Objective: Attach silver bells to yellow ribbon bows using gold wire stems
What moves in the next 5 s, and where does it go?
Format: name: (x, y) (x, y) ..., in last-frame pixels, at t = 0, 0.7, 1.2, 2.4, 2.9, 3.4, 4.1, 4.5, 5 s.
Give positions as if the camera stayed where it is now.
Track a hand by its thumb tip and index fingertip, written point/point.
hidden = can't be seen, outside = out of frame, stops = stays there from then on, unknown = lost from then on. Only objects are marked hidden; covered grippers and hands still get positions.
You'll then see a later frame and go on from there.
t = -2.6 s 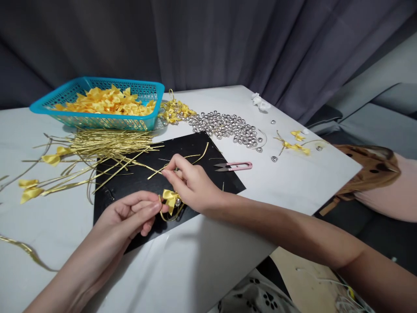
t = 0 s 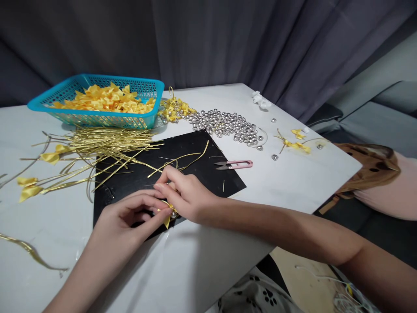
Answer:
yellow ribbon bow with silver bell and gold wire: (169, 215) (170, 221) (168, 220) (166, 214) (167, 212) (172, 216) (170, 205) (169, 195) (162, 188)
left hand: (171, 210)/(165, 213) (174, 212)/(172, 217) (174, 208)/(169, 223) (167, 218)/(164, 225) (166, 217)/(169, 217) (165, 218)/(172, 216) (172, 204)/(161, 202) (181, 214)/(168, 219) (171, 212)/(171, 210)
right hand: (156, 186)/(162, 190) (154, 192)/(163, 194) (153, 194)/(159, 196) (156, 193)/(163, 196) (159, 188)/(167, 193) (160, 187)/(168, 192) (166, 177)/(173, 184) (166, 175)/(172, 182) (190, 163)/(185, 153)

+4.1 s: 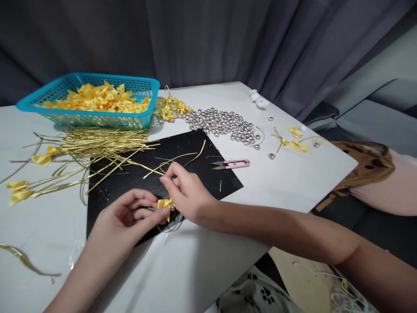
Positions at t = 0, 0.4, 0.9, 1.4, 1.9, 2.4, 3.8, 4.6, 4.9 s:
yellow ribbon bow with silver bell and gold wire: (166, 206) (165, 196) (158, 189) (158, 195) (161, 201) (158, 201) hidden (181, 203) (169, 195)
left hand: (168, 206)/(157, 204) (177, 215)/(164, 221) (168, 214)/(167, 211) (161, 198)/(163, 207) (172, 206)/(166, 208) (145, 191)/(147, 194) (186, 135)/(191, 137) (175, 185)/(172, 213) (175, 192)/(173, 213)
right hand: (162, 178)/(169, 184) (162, 176)/(168, 183) (186, 163)/(181, 153) (181, 251)/(165, 249) (182, 167)/(175, 169) (200, 170)/(185, 158) (200, 135)/(203, 142) (179, 185)/(182, 187) (181, 189)/(187, 191)

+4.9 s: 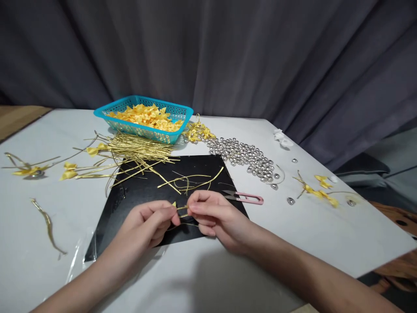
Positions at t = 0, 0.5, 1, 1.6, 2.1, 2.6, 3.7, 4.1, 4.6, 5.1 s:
yellow ribbon bow with silver bell and gold wire: (176, 210) (169, 208) (169, 209) (174, 211) (169, 214) (170, 221) (161, 233) (168, 240) (170, 202) (178, 222)
left hand: (182, 208)/(174, 229) (186, 219)/(180, 237) (189, 224)/(173, 247) (183, 215)/(164, 236) (170, 202)/(170, 204) (170, 217)/(165, 217) (176, 208)/(173, 208) (178, 208)/(172, 206) (164, 198)/(160, 203) (182, 211)/(179, 221)
right hand: (188, 207)/(193, 211) (175, 226)/(188, 226) (174, 233)/(185, 231) (181, 218)/(180, 220) (183, 209)/(191, 209) (184, 216)/(187, 222) (181, 223)/(187, 224) (170, 231)/(177, 227) (181, 219)/(184, 220) (188, 218)/(189, 225)

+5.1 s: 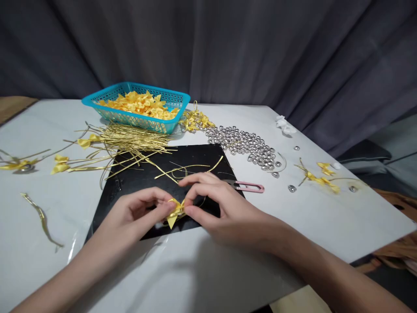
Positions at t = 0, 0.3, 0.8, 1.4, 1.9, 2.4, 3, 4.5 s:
yellow ribbon bow with silver bell and gold wire: (175, 212) (176, 216) (180, 218) (179, 218) (178, 219) (181, 225) (178, 220) (179, 211)
left hand: (179, 201)/(177, 212) (182, 203)/(179, 214) (185, 211)/(176, 222) (181, 221)/(176, 220) (183, 217)/(173, 225) (184, 222)/(177, 227) (180, 214)/(174, 229) (180, 211)/(171, 219)
right hand: (186, 208)/(187, 215) (187, 209)/(186, 217) (189, 212)/(189, 220) (183, 214)/(183, 215) (186, 214)/(184, 222) (188, 222)/(188, 227) (178, 219)/(183, 207) (183, 204)/(186, 201)

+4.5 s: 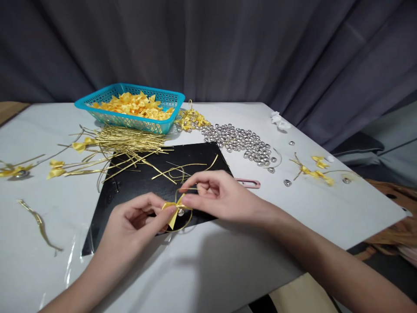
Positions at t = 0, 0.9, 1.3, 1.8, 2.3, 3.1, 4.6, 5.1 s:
yellow ribbon bow with silver bell and gold wire: (177, 210) (181, 222) (184, 219) (183, 224) (184, 227) (179, 221) (181, 219) (181, 224)
left hand: (177, 210)/(169, 218) (176, 210)/(170, 231) (183, 213)/(175, 232) (184, 214)/(178, 233) (185, 218)/(175, 238) (178, 211)/(169, 233) (186, 212)/(175, 229) (187, 216)/(176, 235)
right hand: (180, 203)/(183, 200) (181, 228)/(194, 224) (179, 225)/(194, 220) (182, 235)/(197, 230) (188, 231)/(204, 234) (188, 223)/(197, 226) (180, 228)/(191, 220) (184, 231)/(191, 224)

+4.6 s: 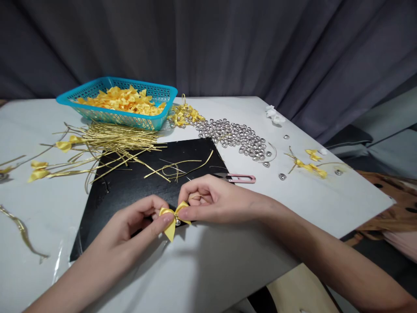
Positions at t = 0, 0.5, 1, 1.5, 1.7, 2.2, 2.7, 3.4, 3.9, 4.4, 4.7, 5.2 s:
left hand: (179, 210)/(168, 228) (180, 214)/(169, 235) (176, 212)/(166, 226) (178, 218)/(170, 227) (180, 221)/(171, 230) (177, 224)/(170, 236) (172, 218)/(164, 233) (170, 218)/(165, 226) (179, 224)/(169, 233) (169, 214)/(164, 208) (170, 216)/(169, 221) (173, 220)/(173, 225)
right hand: (172, 228)/(184, 218) (177, 231)/(184, 223) (171, 217)/(181, 207) (175, 214)/(179, 214) (177, 216)/(179, 216) (183, 217)/(181, 223) (187, 211)/(182, 222) (179, 219)/(171, 214) (174, 218)/(177, 215) (169, 219)/(178, 213) (168, 222)/(179, 214) (175, 228)/(179, 221)

